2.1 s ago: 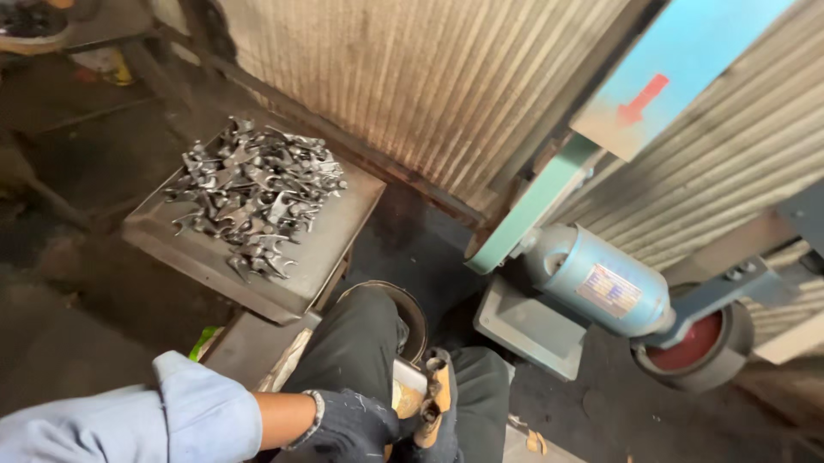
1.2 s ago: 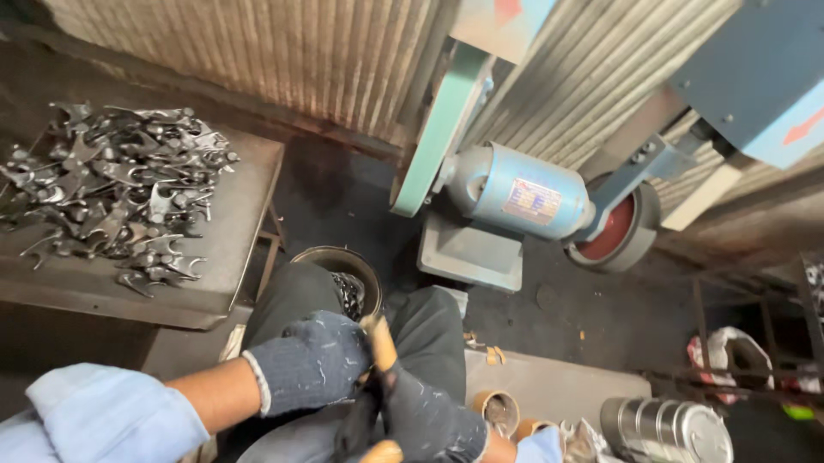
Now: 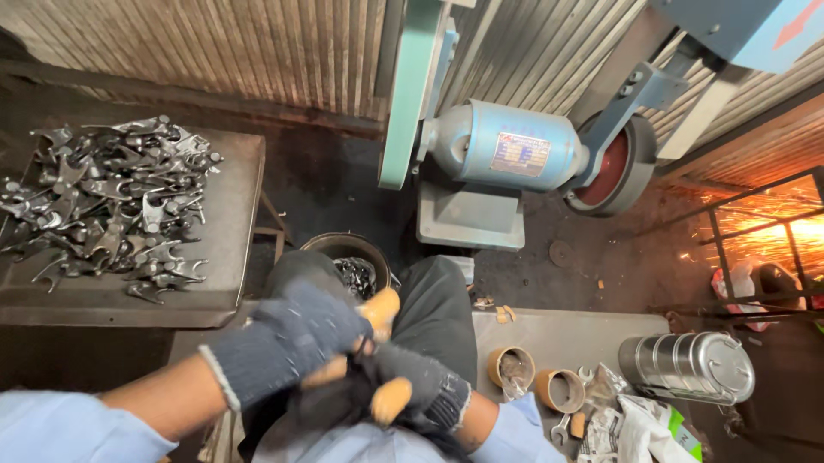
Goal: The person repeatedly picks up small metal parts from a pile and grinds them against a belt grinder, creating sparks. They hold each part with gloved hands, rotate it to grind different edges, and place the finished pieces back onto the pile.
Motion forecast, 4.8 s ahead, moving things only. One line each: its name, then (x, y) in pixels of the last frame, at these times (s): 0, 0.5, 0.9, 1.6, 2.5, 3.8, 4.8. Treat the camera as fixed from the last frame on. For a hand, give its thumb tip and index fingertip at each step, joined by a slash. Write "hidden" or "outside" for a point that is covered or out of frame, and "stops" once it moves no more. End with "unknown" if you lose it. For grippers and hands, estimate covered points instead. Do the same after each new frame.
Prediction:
left hand: (362, 344)/(343, 318) (424, 289)/(405, 266) (432, 291)/(422, 272) (434, 326)/(428, 304) (328, 416)/(335, 410) (359, 337)/(366, 317) (215, 231)/(213, 230)
right hand: (345, 382)/(329, 350) (321, 268)/(305, 247) (383, 262)/(354, 209) (384, 222)/(434, 170) (269, 365)/(240, 343) (349, 375)/(309, 307) (345, 287)/(337, 269)

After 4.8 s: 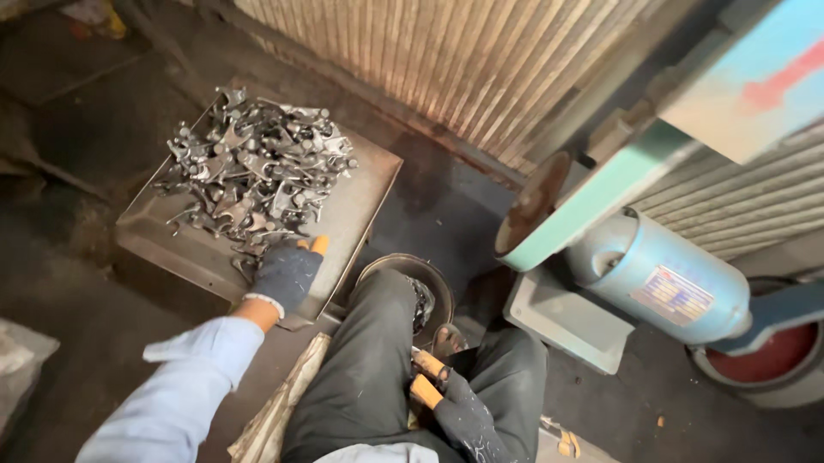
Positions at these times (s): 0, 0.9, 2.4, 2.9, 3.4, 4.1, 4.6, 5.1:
small metal shift fork: hidden hidden (529, 285) (517, 317) (533, 280) (537, 286) (544, 340) (524, 285)
left hand: (314, 261)/(312, 258) (291, 222)/(293, 221) (513, 303)/(512, 300) (511, 329)/(515, 332) (518, 286)/(522, 291) (540, 289)/(529, 289) (528, 356)/(533, 342) (519, 300)/(521, 290)
right hand: (415, 384)/(411, 354) (414, 414)/(422, 379) (547, 285)/(523, 278) (531, 324)/(509, 314) (544, 293)/(528, 291) (551, 300)/(544, 298) (538, 340)/(547, 317) (533, 295)/(520, 300)

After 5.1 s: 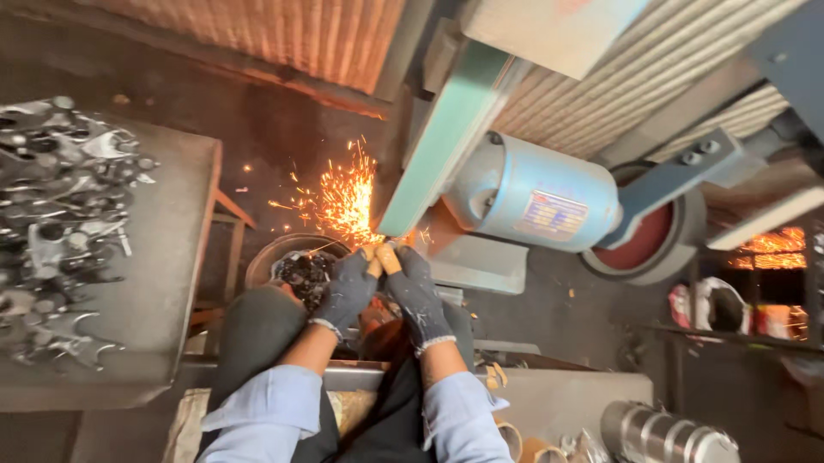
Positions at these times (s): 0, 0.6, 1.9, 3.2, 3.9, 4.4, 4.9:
small metal shift fork: (381, 244) (391, 259) (379, 242) (391, 256) (384, 273) (387, 254) (387, 332)
left hand: (379, 258)/(382, 248) (376, 269)/(382, 262) (376, 246)/(375, 243) (391, 266)/(385, 264) (394, 282)/(401, 276) (387, 271)/(395, 268) (387, 378)/(375, 309)
right hand: (387, 252)/(383, 257) (392, 271)/(394, 253) (390, 247)/(377, 246) (409, 262)/(395, 260) (370, 292)/(371, 270) (384, 264)/(372, 263) (372, 374)/(381, 321)

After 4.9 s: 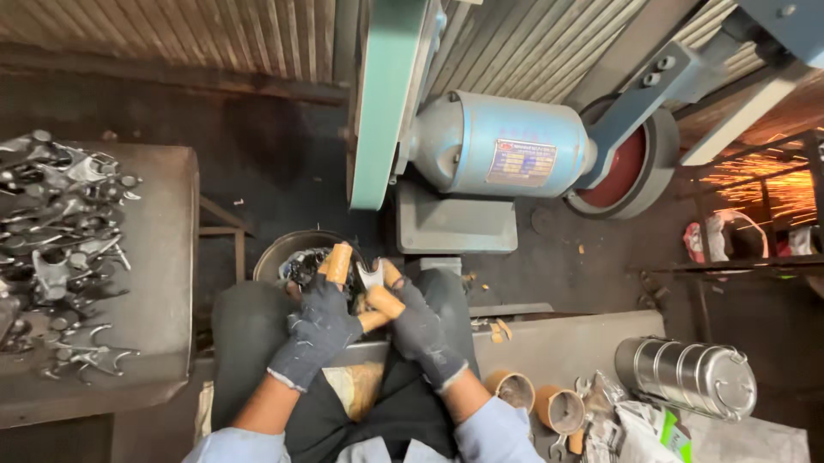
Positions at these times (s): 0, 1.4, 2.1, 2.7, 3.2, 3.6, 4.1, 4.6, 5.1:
small metal shift fork: (371, 277) (365, 214) (375, 252) (378, 242) (372, 223) (389, 224) (393, 204) (347, 229) hidden
left hand: (380, 318)/(359, 260) (372, 222)/(384, 223) (381, 263)/(392, 243) (375, 259)/(370, 251) (365, 232)/(357, 229) (394, 250)/(391, 255) (397, 217)/(403, 220) (355, 242)/(341, 235) (281, 442)/(262, 394)
right hand: (361, 311)/(362, 266) (361, 224)/(356, 217) (384, 247)/(372, 225) (381, 250)/(371, 248) (376, 219)/(367, 226) (403, 222)/(396, 219) (405, 195)/(394, 206) (405, 276)/(391, 235) (302, 359)/(276, 326)

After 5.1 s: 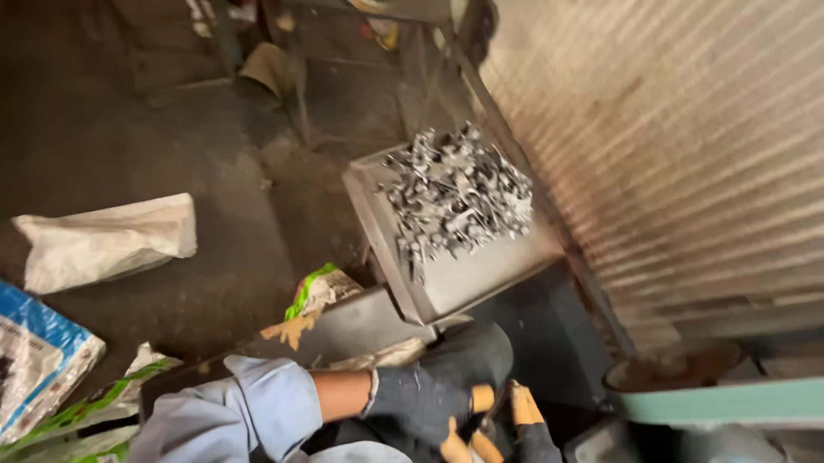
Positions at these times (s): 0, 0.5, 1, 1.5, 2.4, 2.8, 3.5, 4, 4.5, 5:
small metal shift fork: hidden hidden hidden hidden hidden hidden hidden (512, 419) (558, 394) (567, 404)
left hand: (470, 446)/(479, 409) outside/(485, 460) outside outside (432, 335)/(426, 315) (485, 295)/(486, 283) (485, 310)/(493, 288) (549, 450)/(529, 448) (589, 411)/(577, 392) (597, 406)/(590, 411)
right hand: (484, 420)/(490, 383) (481, 444)/(470, 422) (475, 450)/(454, 398) (441, 433)/(449, 393) (491, 457)/(495, 422) (485, 433)/(502, 413) (478, 422)/(515, 414) outside/(560, 434) (614, 405)/(600, 389) (605, 412)/(596, 405)

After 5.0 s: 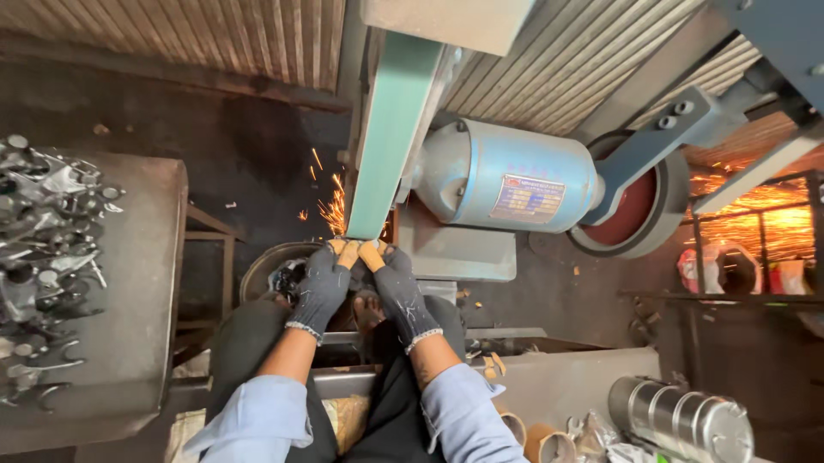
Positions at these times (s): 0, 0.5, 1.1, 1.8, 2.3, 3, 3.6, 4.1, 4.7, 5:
small metal shift fork: (359, 243) (363, 243) (374, 244) (374, 243) (377, 288) (362, 246) (370, 256) (354, 244) (371, 245) (377, 245)
left hand: (355, 245)/(360, 249) (361, 245)/(360, 244) (373, 252)/(368, 252) (373, 244)/(370, 243) (372, 317)/(373, 301) (356, 265)/(348, 263) (362, 278)/(371, 272) (348, 253)/(348, 246) (366, 257)/(365, 248) (371, 261)/(370, 251)
right hand: (361, 245)/(354, 245) (375, 244)/(376, 252) (385, 247)/(379, 251) (382, 242)/(376, 250) (371, 301)/(390, 265) (363, 242)/(355, 251) (365, 261)/(358, 259) (361, 251)/(350, 251) (381, 250)/(375, 259) (386, 258)/(379, 255)

